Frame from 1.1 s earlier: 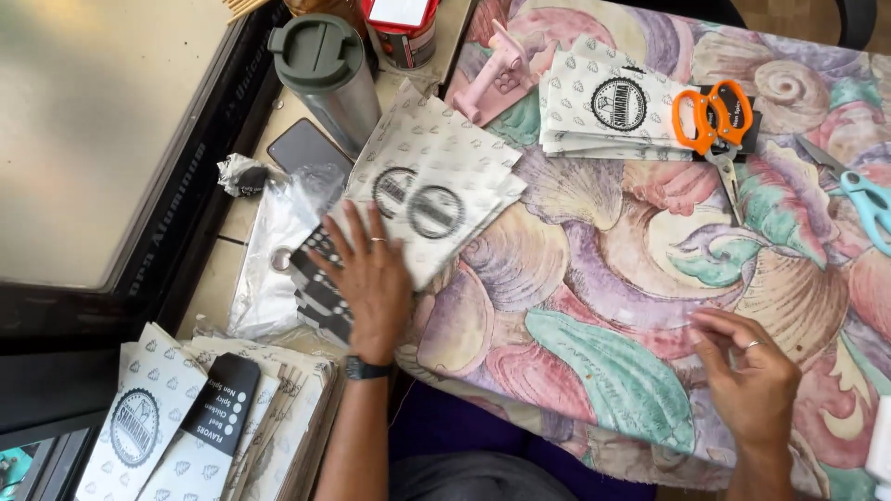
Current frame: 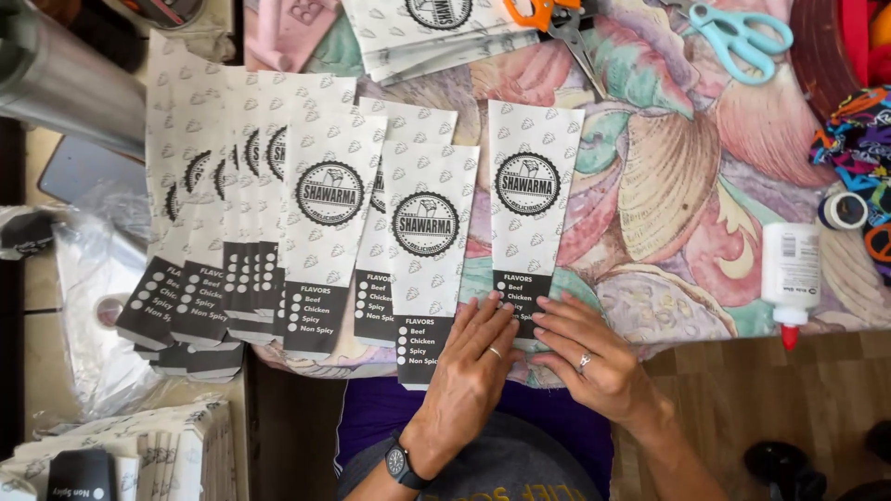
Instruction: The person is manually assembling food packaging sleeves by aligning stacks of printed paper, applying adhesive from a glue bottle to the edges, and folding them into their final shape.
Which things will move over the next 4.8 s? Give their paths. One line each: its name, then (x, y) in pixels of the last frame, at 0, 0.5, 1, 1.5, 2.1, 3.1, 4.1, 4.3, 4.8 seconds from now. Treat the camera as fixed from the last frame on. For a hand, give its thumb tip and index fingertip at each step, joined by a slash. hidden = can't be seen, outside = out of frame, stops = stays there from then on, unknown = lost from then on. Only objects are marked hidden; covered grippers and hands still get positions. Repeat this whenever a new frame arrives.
white and black shawarma paper sleeve: (528, 218) (528, 224) (527, 225) (527, 225) (576, 221) (595, 218) (595, 221) (602, 222) (602, 220)
white and black shawarma paper sleeve: (426, 262) (426, 262) (426, 262) (426, 262) (456, 254) (526, 226) (534, 226) stops
left hand: (518, 349)/(519, 325) (528, 353)/(530, 340) (524, 336)/(529, 331) (521, 336)/(531, 328) (451, 347)/(490, 289) (527, 355)/(529, 344) (537, 340)/(564, 313) (541, 341)/(569, 314) (367, 332)/(413, 264)
right hand: (530, 358)/(534, 332) (544, 355)/(548, 340) (549, 342)/(551, 339) (551, 337)/(541, 326) (588, 334)/(585, 314) (547, 352)/(545, 344) (610, 340)/(614, 318) (618, 340)/(623, 320) (588, 349)/(593, 325)

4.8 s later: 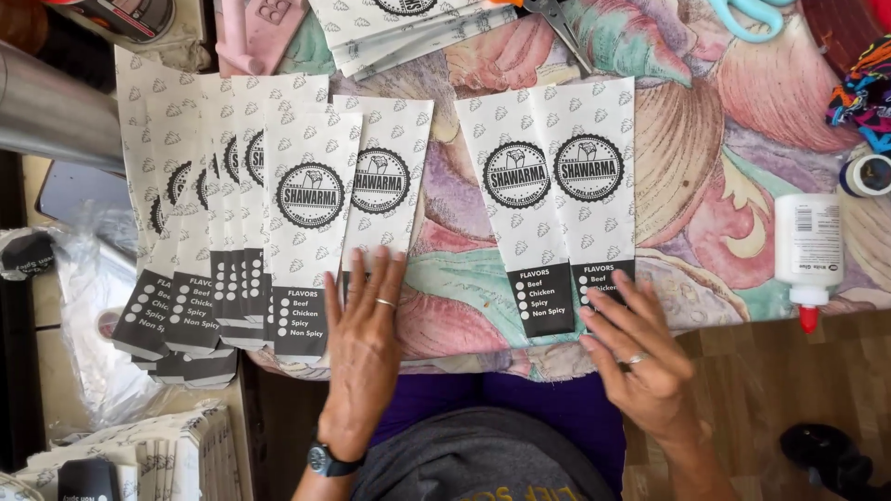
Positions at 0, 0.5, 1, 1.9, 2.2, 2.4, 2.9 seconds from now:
white and black shawarma paper sleeve: (376, 220) (462, 218) stops
white and black shawarma paper sleeve: (308, 234) (308, 234) (308, 234) (308, 234) (308, 234) (309, 234) (415, 222)
left hand: (360, 330)/(397, 259) (490, 296)/(504, 258) (485, 352)/(480, 336) (489, 337)/(473, 334) (437, 340)/(459, 330) (326, 324)/(334, 282) (420, 298)/(423, 257)
right hand: (584, 337)/(586, 313) (563, 335)/(555, 315) (519, 356)/(518, 335) (500, 338)/(502, 339) (502, 339)/(498, 338) (503, 341)/(490, 332) (505, 342)/(480, 329)

